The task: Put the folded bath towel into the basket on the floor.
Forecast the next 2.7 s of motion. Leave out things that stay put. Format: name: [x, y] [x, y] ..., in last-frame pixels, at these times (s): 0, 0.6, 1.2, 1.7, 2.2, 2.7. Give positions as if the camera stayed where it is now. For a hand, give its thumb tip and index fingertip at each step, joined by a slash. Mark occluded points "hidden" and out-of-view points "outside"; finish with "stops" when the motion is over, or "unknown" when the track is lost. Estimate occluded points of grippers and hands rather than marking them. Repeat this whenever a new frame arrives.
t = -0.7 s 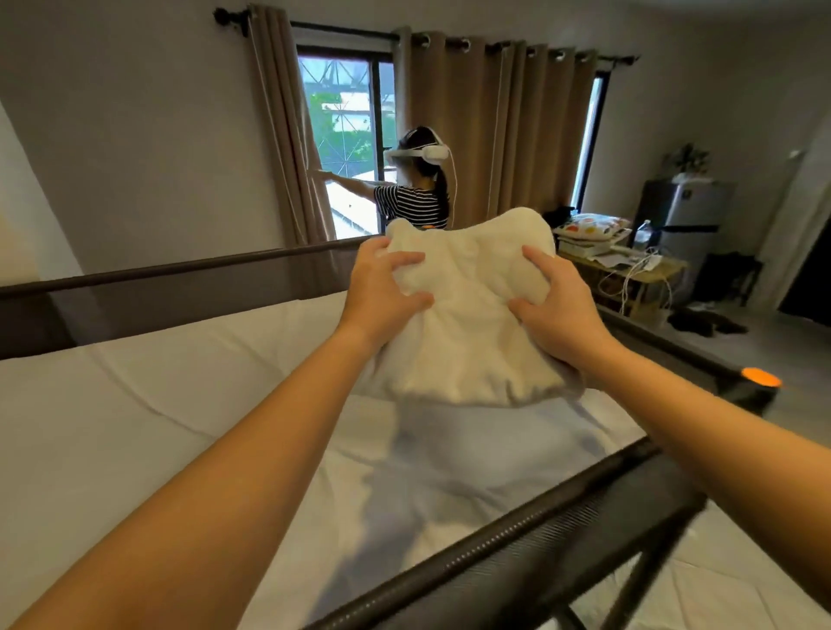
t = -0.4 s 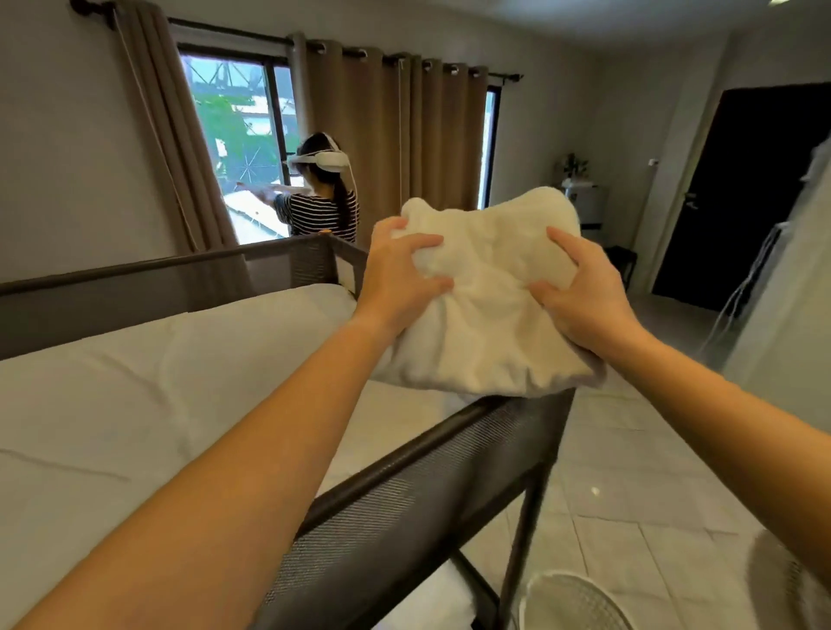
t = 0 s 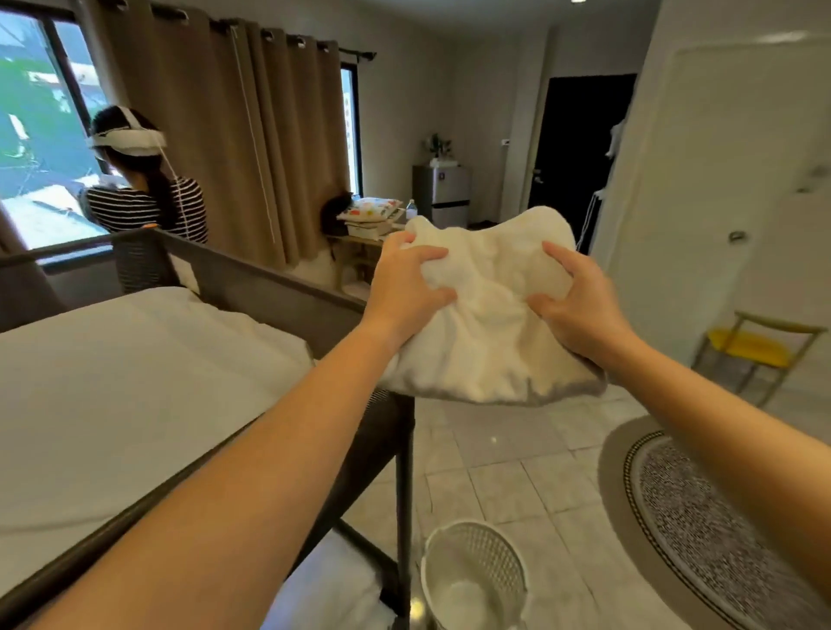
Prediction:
folded white bath towel: [493, 312] [545, 412] [503, 499] [491, 566] [476, 589] [477, 564]
left hand: [455, 292]/[443, 252] [523, 397]/[516, 371] [488, 485]/[483, 465] [478, 553]/[475, 533] [465, 578]/[462, 560] [464, 564]/[458, 553]
right hand: [531, 296]/[549, 245] [577, 406]/[587, 371] [527, 490]/[530, 463] [509, 553]/[510, 531] [492, 575]/[495, 556] [488, 559]/[497, 551]

